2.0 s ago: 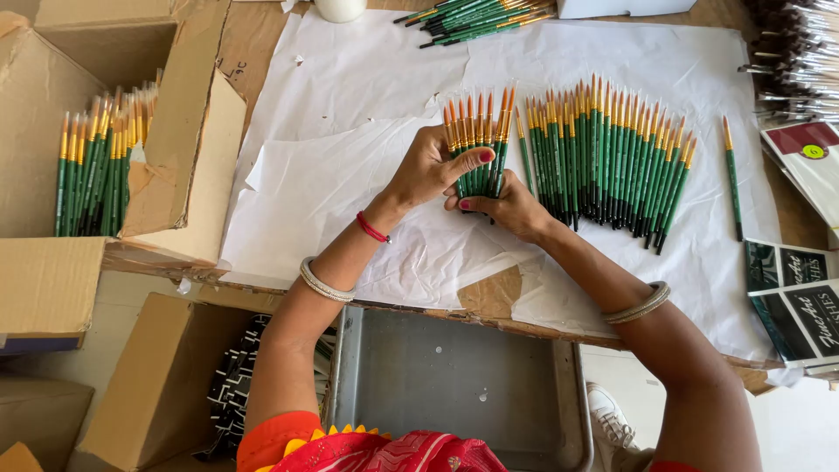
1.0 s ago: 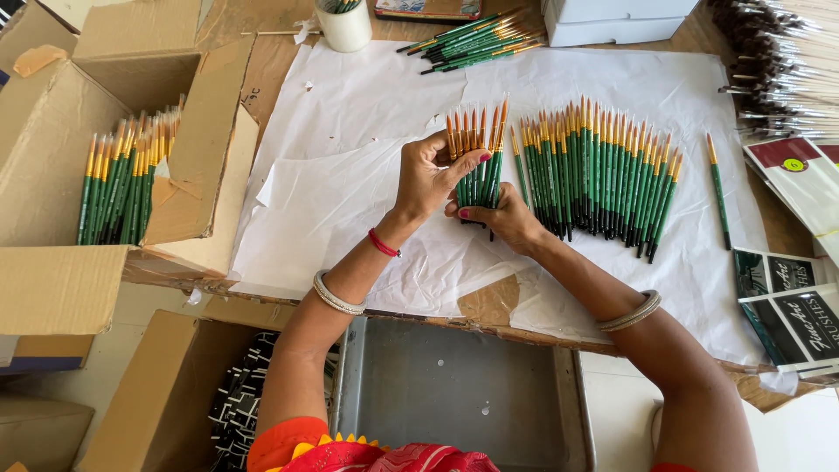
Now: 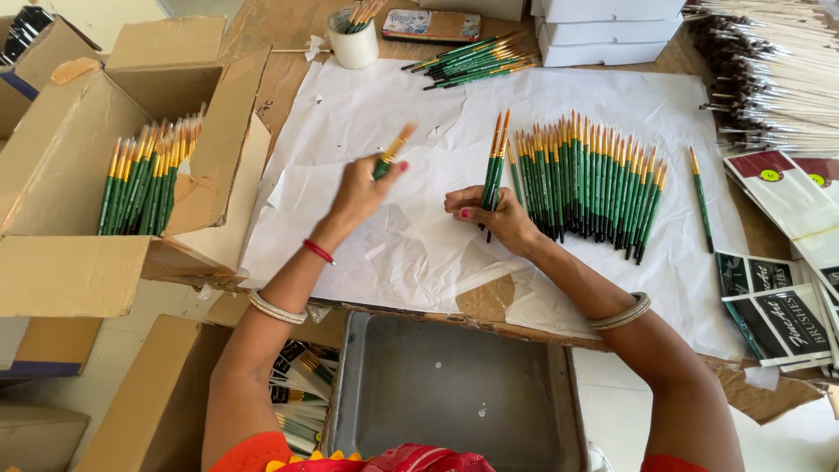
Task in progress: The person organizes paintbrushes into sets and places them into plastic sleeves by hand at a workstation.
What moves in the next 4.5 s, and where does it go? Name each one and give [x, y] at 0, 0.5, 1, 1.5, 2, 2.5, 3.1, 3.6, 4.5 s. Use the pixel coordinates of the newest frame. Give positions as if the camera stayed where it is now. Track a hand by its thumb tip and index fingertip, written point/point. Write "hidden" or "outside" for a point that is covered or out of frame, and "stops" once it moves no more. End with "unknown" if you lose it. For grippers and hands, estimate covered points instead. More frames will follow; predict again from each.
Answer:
bunch of green paintbrushes: [389, 155] [319, 181] stops
bunch of green paintbrushes: hidden hidden [523, 192] [513, 179] [465, 193] [462, 191] [464, 191] [469, 192] [454, 176]
left hand: [405, 165]/[388, 180] [411, 147]/[394, 132] [449, 163]/[452, 156] [425, 132]/[447, 136] [479, 177]/[487, 165] [477, 174]/[484, 162] [483, 178]/[488, 166] [468, 169]/[492, 164] [465, 174]/[464, 181]
right hand: [461, 211]/[450, 198] [507, 191]/[529, 194] [524, 206]/[534, 207] [487, 198]/[488, 184] [458, 239]/[446, 231] [456, 241]/[446, 230] [456, 241]/[444, 231] [457, 240]/[444, 232] [477, 211]/[471, 194]

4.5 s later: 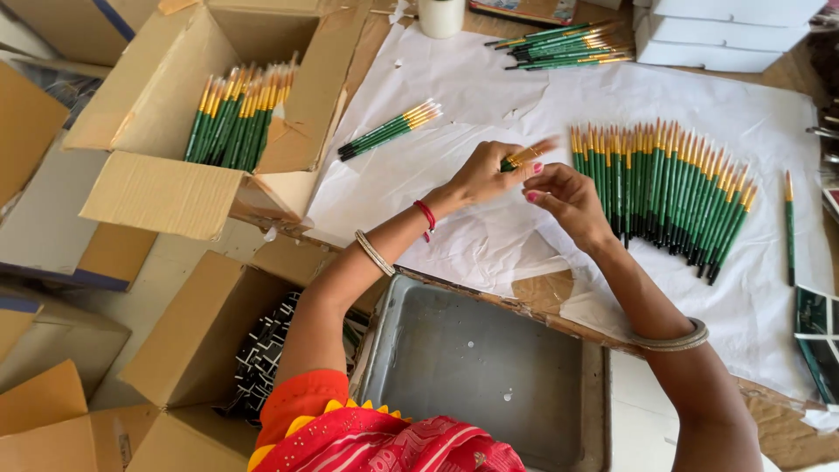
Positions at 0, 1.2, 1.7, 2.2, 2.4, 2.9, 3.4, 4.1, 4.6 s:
bunch of green paintbrushes: [524, 156] [448, 136] [457, 138] stops
bunch of green paintbrushes: hidden [571, 151] [546, 193] [517, 143] [538, 158] [565, 167] [623, 118] [580, 143] [554, 160]
left hand: [535, 157]/[528, 164] [485, 141]/[479, 107] [563, 234]/[596, 184] [664, 336]/[703, 345] [596, 252]/[648, 234] [595, 154]/[578, 178] [679, 139]/[628, 161] [622, 140]/[601, 164] [567, 174]/[568, 163]
right hand: [531, 199]/[527, 180] [574, 169]/[581, 167] [512, 224]/[506, 220] [494, 186]/[493, 186] [516, 204]/[515, 196] [500, 235]/[492, 218] [428, 302]/[428, 236] [538, 207]/[551, 168] [531, 204]/[526, 194]

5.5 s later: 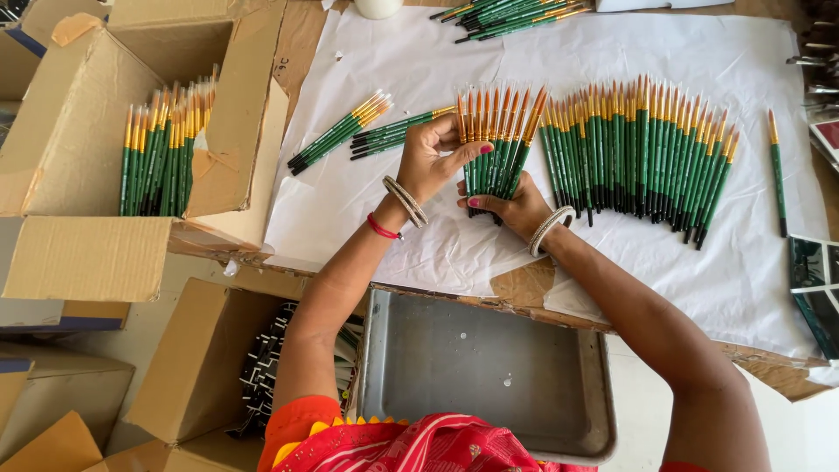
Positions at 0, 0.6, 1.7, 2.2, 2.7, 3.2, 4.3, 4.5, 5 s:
bunch of green paintbrushes: [482, 151] [475, 153] [469, 153] [437, 187] [324, 192] stops
bunch of green paintbrushes: [516, 152] [517, 152] [515, 150] [523, 139] [514, 144] [495, 153] [483, 144] stops
left hand: [487, 147]/[485, 128] [487, 146]/[489, 133] [492, 147]/[494, 141] [458, 184]/[456, 193] [365, 180]/[335, 157] [521, 142]/[525, 128] [502, 130]/[514, 112] [498, 128]/[516, 112] [504, 136]/[519, 117]
right hand: [472, 201]/[466, 186] [472, 203]/[465, 188] [472, 207]/[466, 195] [490, 178]/[482, 181] [496, 167]/[488, 172] [477, 197]/[467, 186] stops

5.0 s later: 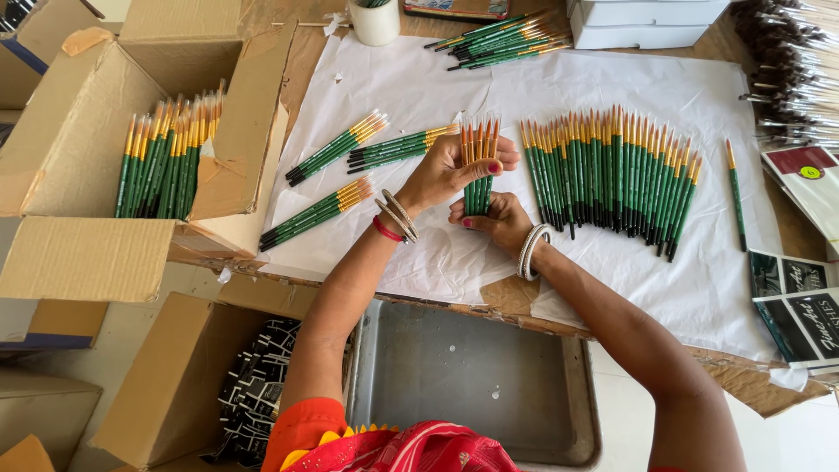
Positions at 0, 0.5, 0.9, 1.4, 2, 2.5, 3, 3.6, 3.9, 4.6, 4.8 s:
bunch of green paintbrushes: [478, 173] [486, 170] [446, 180] [392, 214] stops
bunch of green paintbrushes: hidden hidden hidden hidden [554, 162] [615, 201] [578, 234] [564, 228] stops
left hand: [496, 164]/[509, 148] [501, 167]/[505, 179] [460, 193]/[437, 203] [430, 222]/[402, 191] [428, 232]/[403, 196] [398, 197]/[394, 186] [605, 241]/[621, 219] [591, 231]/[598, 216] [587, 229]/[601, 216] [593, 226]/[608, 219] [596, 227]/[612, 223]
right hand: [463, 222]/[454, 212] [463, 219]/[457, 207] [499, 180]/[494, 168] [573, 147]/[575, 137] [533, 160]/[566, 156] [583, 207]/[580, 199] [543, 277]/[539, 265] [537, 283]/[535, 263] stops

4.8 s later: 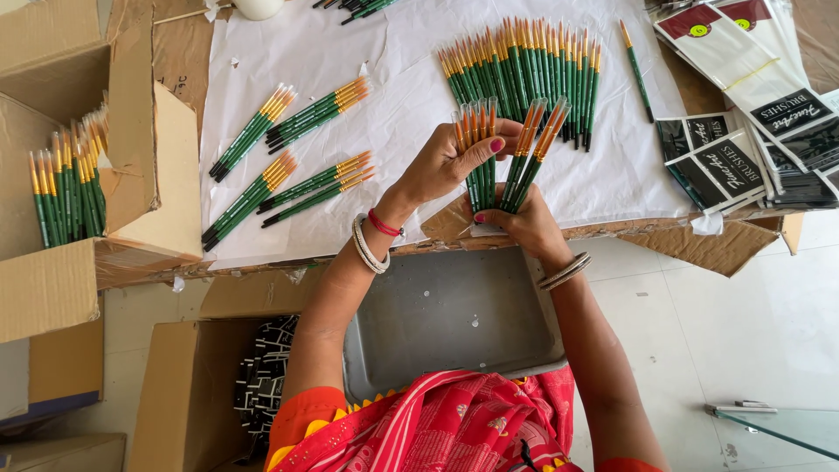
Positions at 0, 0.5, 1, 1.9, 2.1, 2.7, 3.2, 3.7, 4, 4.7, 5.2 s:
bunch of green paintbrushes: [478, 159] [486, 157] [455, 164] [366, 200] [376, 197] [368, 198] stops
bunch of green paintbrushes: [527, 157] [533, 156] [528, 163] [586, 148] [519, 158] [486, 157] [486, 156] [490, 151] [527, 158] [626, 63] [604, 72]
single green paintbrush: hidden hidden hidden hidden hidden hidden [465, 151] [463, 151] [359, 29] hidden hidden
left hand: [501, 144]/[519, 136] [494, 145]/[505, 130] [478, 147]/[478, 170] [418, 206]/[385, 173] [422, 213]/[390, 174] [502, 148]/[509, 134] [474, 172]/[471, 162] [476, 168]/[478, 164] [343, 6]/outside [436, 60]/[436, 41] [450, 145]/[458, 127]
right hand: [477, 218]/[470, 204] [478, 215]/[473, 204] [484, 214]/[487, 200] [555, 159]/[539, 167] [491, 202]/[483, 200] [469, 212]/[460, 202] [465, 211]/[458, 203] [464, 210]/[458, 206] [490, 213]/[480, 199] [603, 79]/[617, 99] [591, 89]/[606, 87]

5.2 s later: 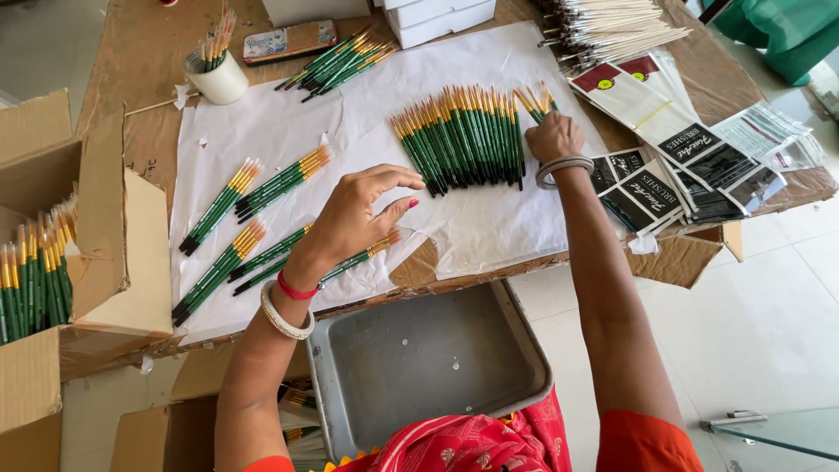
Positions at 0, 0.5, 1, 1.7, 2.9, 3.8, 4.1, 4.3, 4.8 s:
bunch of green paintbrushes: [540, 118] [555, 92] [488, 199] [446, 197] [440, 200] [405, 229] [425, 224] [427, 232] [428, 232]
single green paintbrush: [554, 113] [563, 76] [496, 200] hidden [460, 198] [511, 190] [559, 169] [563, 159] [527, 122]
left hand: [414, 202]/[420, 185] [405, 200]/[408, 187] [431, 210]/[438, 179] [460, 191]/[471, 178] [452, 194]/[454, 184] [414, 217]/[415, 226] [452, 231]/[423, 223] [456, 242]/[427, 218] [450, 239]/[430, 217]
right hand: [532, 133]/[545, 130] [553, 106]/[565, 111] [457, 231]/[447, 237] [446, 246]/[434, 239] [441, 250]/[432, 242] [462, 217]/[459, 208] [525, 199]/[513, 188] [547, 153]/[546, 150] [512, 126]/[533, 131]

